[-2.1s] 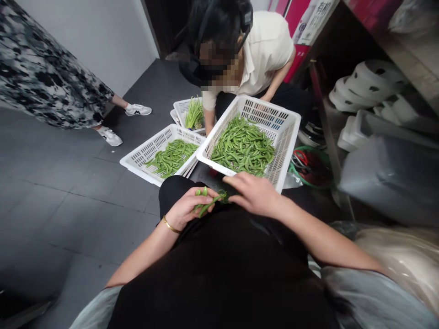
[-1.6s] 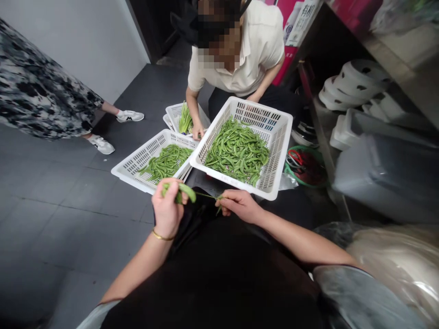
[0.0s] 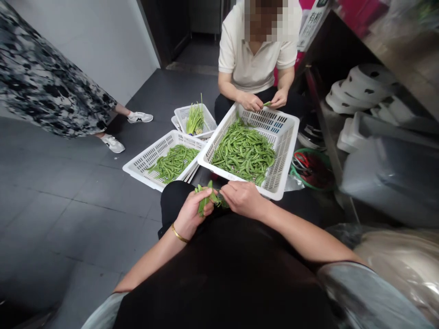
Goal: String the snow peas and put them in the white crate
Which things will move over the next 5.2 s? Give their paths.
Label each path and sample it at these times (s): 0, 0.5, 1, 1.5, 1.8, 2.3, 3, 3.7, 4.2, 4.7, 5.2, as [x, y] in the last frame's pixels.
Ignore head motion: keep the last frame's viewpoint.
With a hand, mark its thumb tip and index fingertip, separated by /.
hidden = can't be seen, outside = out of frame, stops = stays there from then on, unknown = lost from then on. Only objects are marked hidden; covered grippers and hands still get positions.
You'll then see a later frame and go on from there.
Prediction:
handful of snow peas: [206, 198] [199, 192] [216, 193] [194, 185] [195, 187] [209, 204] [200, 197] [213, 207] [166, 174] hidden hidden
left hand: [211, 190]/[214, 193] [208, 192]/[209, 189] [226, 197]/[222, 199] [199, 175]/[196, 184] [205, 178]/[207, 182] [220, 200]/[221, 201] [209, 190]/[210, 188] [223, 213]/[220, 209] [173, 161]/[173, 165] [173, 163]/[174, 164] [220, 199]/[225, 201]
right hand: [226, 190]/[229, 195] [219, 196]/[222, 199] [228, 189]/[226, 195] [220, 157]/[222, 154] [229, 148]/[226, 149] [227, 193]/[222, 189] [240, 187]/[240, 182] [224, 199]/[230, 203] [232, 182]/[229, 176] [233, 163]/[234, 165] [229, 190]/[229, 194]

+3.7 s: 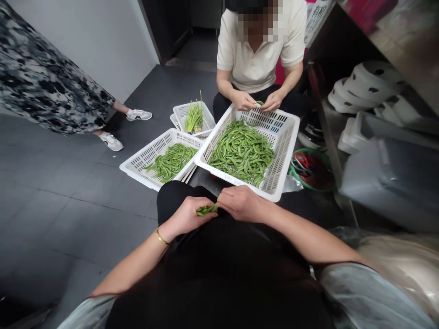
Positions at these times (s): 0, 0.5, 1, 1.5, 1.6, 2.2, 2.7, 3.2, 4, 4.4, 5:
handful of snow peas: [206, 210] [160, 175] hidden hidden hidden hidden hidden hidden hidden hidden hidden
handful of snow peas: hidden hidden hidden [213, 209] [212, 211] [210, 195] [204, 194] [206, 199] [210, 208] [206, 204] [190, 190]
left hand: [216, 216]/[214, 212] [166, 161]/[167, 165] [167, 163]/[168, 164] [213, 202]/[220, 203] [214, 206]/[221, 209] [206, 196]/[207, 193] [206, 192]/[207, 192] [194, 179]/[194, 181] [212, 207]/[208, 176] [211, 199]/[209, 172] [191, 187]/[188, 167]
right hand: [217, 202]/[224, 205] [227, 183]/[225, 176] [230, 163]/[231, 165] [223, 193]/[223, 196] [221, 196]/[223, 201] [225, 199]/[226, 194] [227, 194]/[226, 198] [225, 161]/[230, 163] [213, 199]/[209, 195] [210, 194]/[215, 199] [213, 193]/[210, 184]

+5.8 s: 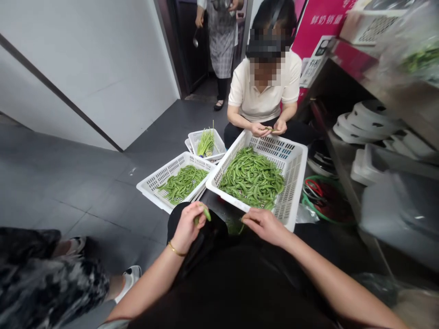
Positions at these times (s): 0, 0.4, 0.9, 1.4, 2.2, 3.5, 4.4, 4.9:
handful of snow peas: [204, 216] [197, 212] [205, 221] [214, 230] [217, 227] [222, 220] [214, 208] [212, 218]
left hand: [205, 209]/[207, 215] [202, 202]/[206, 205] [217, 210]/[219, 212] [226, 215]/[229, 216] [221, 221]/[221, 222] [227, 220]/[225, 223] [225, 207]/[226, 205] [221, 213]/[215, 218]
right hand: [243, 222]/[242, 226] [225, 182]/[228, 180] [227, 186]/[229, 182] [253, 171]/[251, 173] [229, 207]/[229, 210] [236, 215]/[236, 222] [232, 199]/[231, 200] [226, 226]/[230, 227]

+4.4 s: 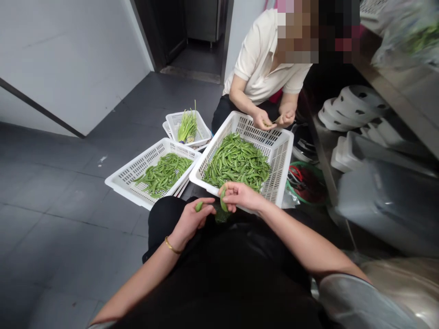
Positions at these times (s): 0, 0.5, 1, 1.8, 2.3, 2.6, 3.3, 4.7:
handful of snow peas: [200, 207] [197, 220] [198, 231] [180, 208] [185, 207] [208, 210] [203, 227] [173, 213]
left hand: [213, 207]/[213, 202] [207, 216]/[201, 220] [210, 233]/[213, 225] [184, 200]/[185, 202] [199, 206]/[198, 209] [216, 210]/[214, 204] [210, 222]/[205, 223] [176, 202]/[180, 202]
right hand: [220, 196]/[219, 196] [214, 228]/[218, 228] [242, 208]/[240, 207] [237, 223]/[234, 219] [232, 178]/[233, 178] [217, 213]/[220, 218] [220, 241]/[221, 243] [246, 226]/[243, 227]

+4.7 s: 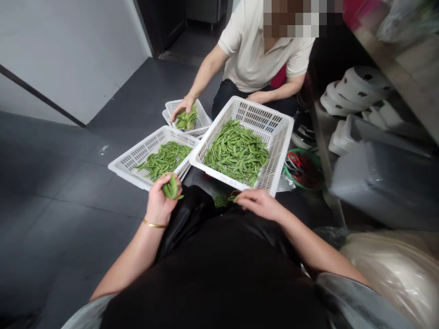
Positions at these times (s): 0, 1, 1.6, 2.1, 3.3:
handful of snow peas: [171, 188] [200, 204] [204, 218] [197, 200] [191, 175]
left hand: [174, 178]/[177, 179] [211, 202]/[214, 200] [214, 217]/[214, 217] [205, 195]/[200, 197] [196, 170]/[196, 171]
right hand: [239, 200]/[237, 203] [214, 200]/[214, 199] [216, 207]/[225, 212] [218, 207]/[217, 202] unknown

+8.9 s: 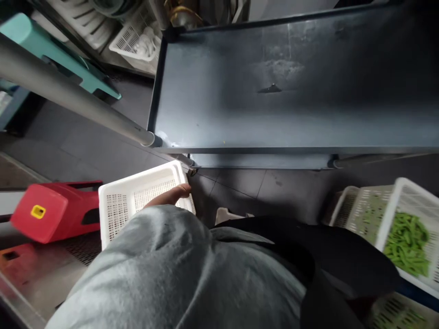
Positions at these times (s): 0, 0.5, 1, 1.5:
empty white plastic crate: hidden [139, 216] [155, 225] hidden

